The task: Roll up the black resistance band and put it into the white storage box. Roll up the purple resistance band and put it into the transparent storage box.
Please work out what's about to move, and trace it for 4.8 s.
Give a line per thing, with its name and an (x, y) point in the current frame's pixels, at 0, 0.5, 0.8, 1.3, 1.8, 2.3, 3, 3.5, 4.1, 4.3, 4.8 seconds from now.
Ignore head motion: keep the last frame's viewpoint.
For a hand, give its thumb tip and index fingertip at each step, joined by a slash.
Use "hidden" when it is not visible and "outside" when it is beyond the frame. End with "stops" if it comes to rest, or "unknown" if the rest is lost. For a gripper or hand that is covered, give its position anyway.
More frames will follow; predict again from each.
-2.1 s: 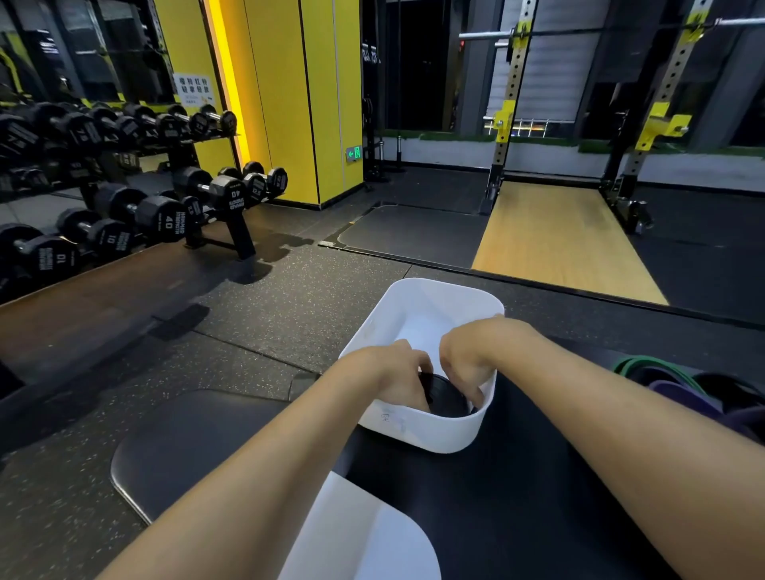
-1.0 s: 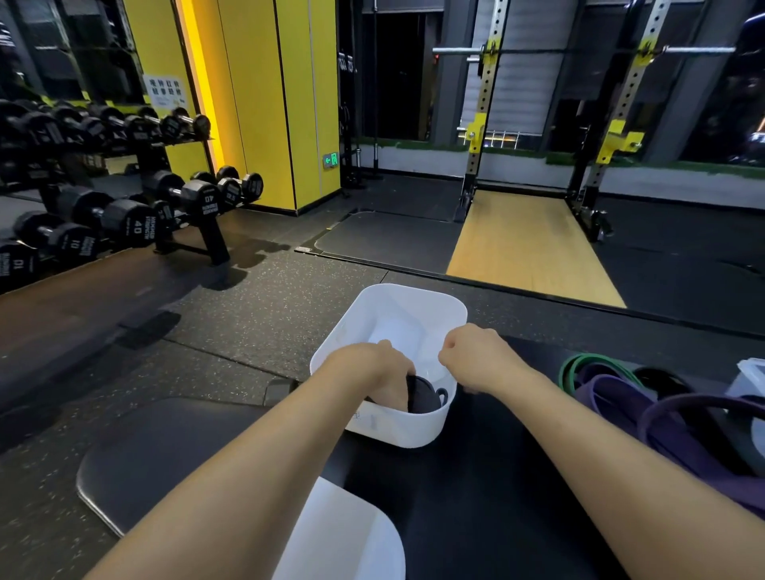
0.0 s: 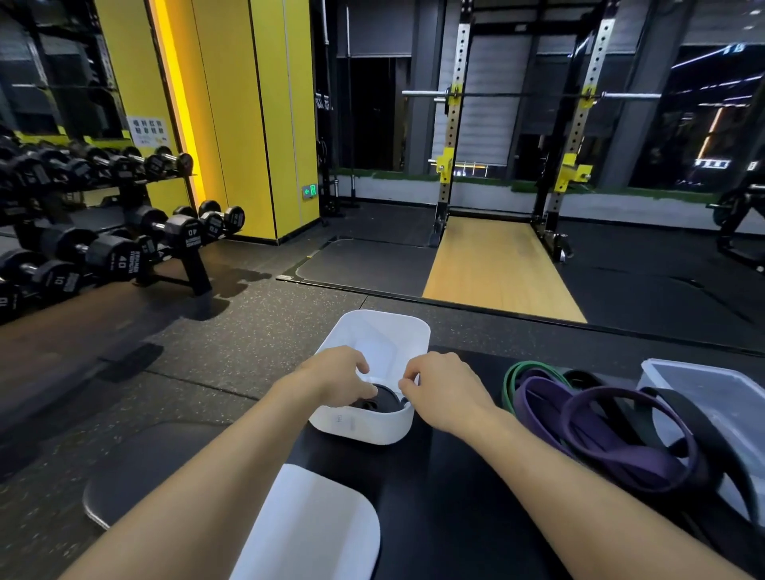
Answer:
purple resistance band: (592, 433) (592, 433) (592, 433) (599, 515) (580, 529) (573, 532) (569, 475) (521, 444) (451, 422) (459, 474) (464, 510)
green resistance band: (520, 377) (520, 377) (520, 377) (520, 377) (520, 377) (520, 377) (520, 377) (520, 377) (520, 377) (520, 377) outside
left hand: (373, 388)/(365, 366) (405, 409)/(424, 419) (541, 496)/(538, 527) outside outside outside (602, 461)/(664, 504) (661, 529)/(655, 528) (461, 422)/(472, 448) (570, 547)/(546, 545) outside/(444, 555)
right hand: (409, 375)/(407, 388) (491, 448)/(486, 455) (634, 557)/(631, 555) outside outside outside (669, 484)/(669, 535) outside (697, 575)/(732, 552) outside/(550, 489) (526, 465)/(564, 462)

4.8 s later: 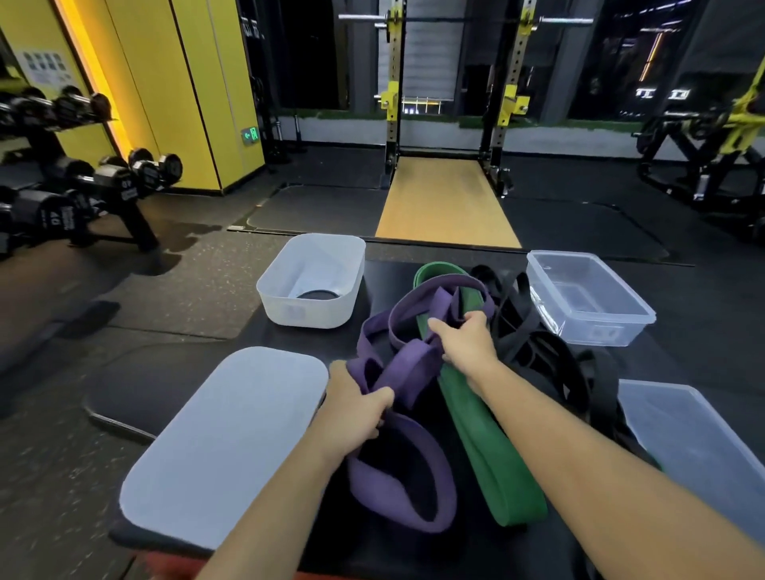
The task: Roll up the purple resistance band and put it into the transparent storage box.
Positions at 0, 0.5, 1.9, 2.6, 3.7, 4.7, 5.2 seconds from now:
purple resistance band: (400, 377) (408, 364) (389, 349) (392, 351) (406, 374) (414, 376) (421, 377)
green resistance band: (469, 401) (461, 391) (465, 391) (471, 402) (528, 370) (534, 405) (534, 405)
left hand: (392, 397)/(369, 370) (423, 395)/(409, 382) (399, 351)/(393, 352) (404, 362)/(380, 330) (415, 370)/(391, 330) (389, 412)/(389, 402) (403, 414)/(393, 411)
right hand: (427, 318)/(458, 318) (422, 319)/(448, 300) (454, 331)/(459, 295) (433, 342)/(437, 314) (507, 413)/(505, 407) (490, 403)/(486, 392) (490, 366)/(498, 385)

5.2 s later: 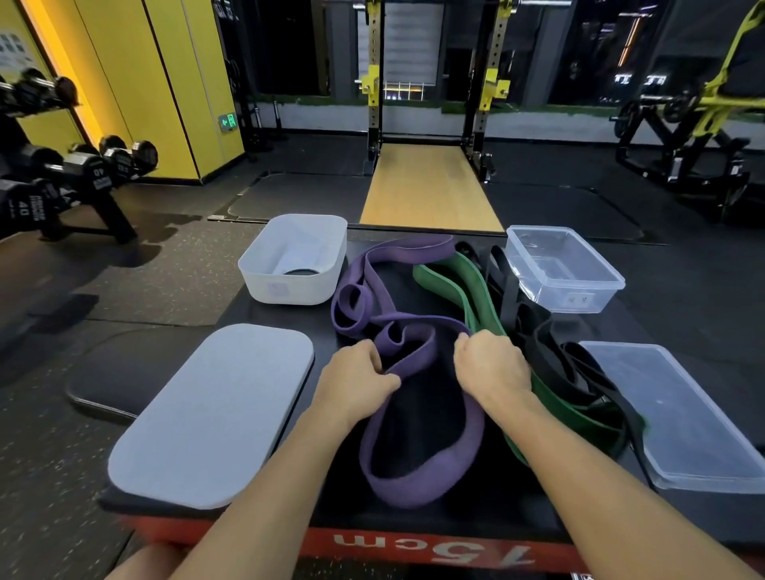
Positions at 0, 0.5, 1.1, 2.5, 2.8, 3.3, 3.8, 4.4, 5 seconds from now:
purple resistance band: (404, 344) (412, 343) (405, 340) (410, 346) (412, 349) (418, 347) (389, 339) (404, 347) (405, 348)
left hand: (387, 379)/(377, 378) (436, 346)/(404, 365) (401, 328)/(397, 318) (409, 378)/(416, 374) (415, 383)/(410, 376) (401, 387)/(404, 379) (393, 391)/(385, 368) (390, 376)/(377, 390) (410, 388)/(390, 385)
right hand: (470, 331)/(478, 351) (441, 363)/(432, 350) (424, 368)/(415, 330) (427, 376)/(420, 369) (421, 393)/(414, 384) (421, 393)/(425, 369) (399, 386)/(392, 352) (401, 401)/(399, 394) (421, 429)/(408, 414)

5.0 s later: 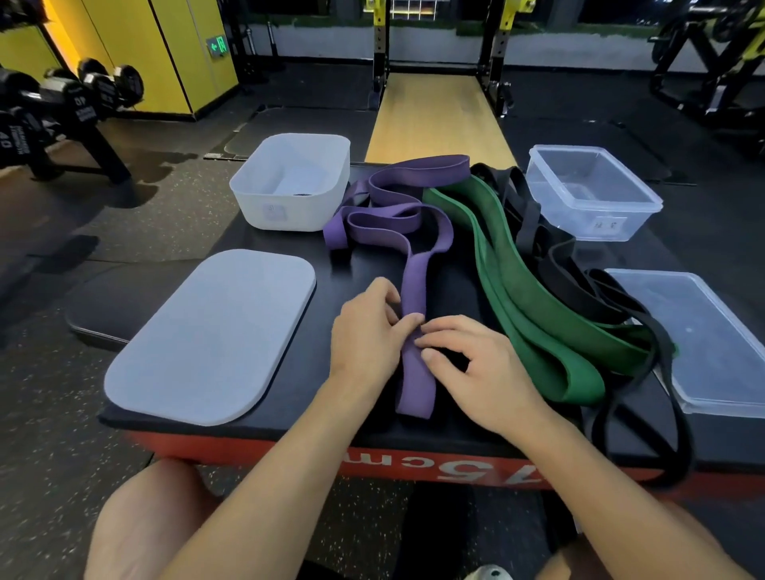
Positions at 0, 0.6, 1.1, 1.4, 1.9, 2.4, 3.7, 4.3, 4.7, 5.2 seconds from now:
purple resistance band: (415, 269) (409, 278) (409, 287) (406, 285) (413, 281) (410, 284) (412, 286) (412, 284) (414, 280) (413, 271)
left hand: (419, 312)/(397, 309) (392, 374)/(408, 375) (411, 424)/(411, 406) (412, 427)/(408, 411) (406, 407)/(402, 413) (408, 407)/(402, 400) (410, 420)/(398, 404) (405, 388)/(407, 379) (407, 387)/(412, 369) (407, 367)/(410, 360)
right hand: (431, 352)/(417, 338) (427, 370)/(412, 358) (422, 393)/(417, 391) (410, 437)/(413, 415) (410, 411)/(409, 396) (408, 409)/(415, 410) (411, 399)/(408, 392) (410, 396)/(406, 378) (415, 383)/(409, 373) (414, 380)/(409, 356)

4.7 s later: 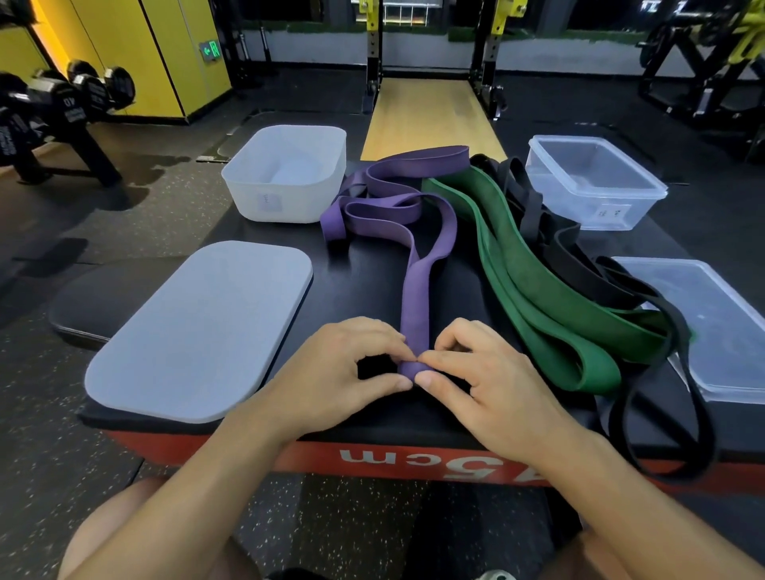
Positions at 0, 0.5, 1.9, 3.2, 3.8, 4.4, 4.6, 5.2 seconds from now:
purple resistance band: (417, 263) (415, 255) (412, 246) (411, 250) (411, 258) (409, 256) (409, 258) (400, 259)
left hand: (411, 377)/(416, 358) (410, 355)/(414, 349) (412, 357)/(417, 335) (415, 359)/(414, 321) (420, 376)/(417, 353) (419, 367)/(416, 344) (417, 368)/(415, 344) (418, 365)/(415, 337)
right hand: (420, 370)/(413, 363) (419, 369)/(412, 344) (426, 352)/(416, 332) (421, 344)/(411, 315) (442, 351)/(417, 331) (430, 300)/(443, 267) (423, 304)/(433, 276) (406, 292)/(407, 286)

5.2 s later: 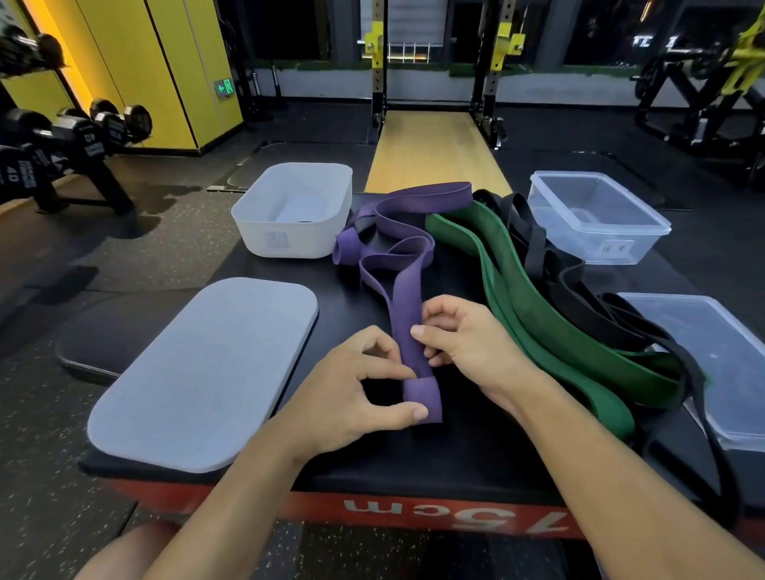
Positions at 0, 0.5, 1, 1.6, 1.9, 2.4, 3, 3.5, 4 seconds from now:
purple resistance band: (406, 299) (399, 302) (400, 301) (400, 307) (418, 315) (422, 318) (418, 316) (421, 312) (419, 309)
left hand: (425, 411)/(422, 379) (420, 416)/(417, 395) (420, 412)/(413, 399) (417, 396)/(413, 378) (425, 420)/(416, 385) (431, 429)/(427, 377) (426, 402)/(421, 376) (413, 301)/(401, 276) (396, 304)/(426, 279)
right hand: (412, 331)/(414, 325) (400, 330)/(405, 326) (405, 334)/(408, 327) (421, 423)/(407, 372) (428, 426)/(415, 385) (428, 414)/(415, 377) (426, 424)/(420, 375) (426, 422)/(420, 380) (432, 419)/(423, 379)

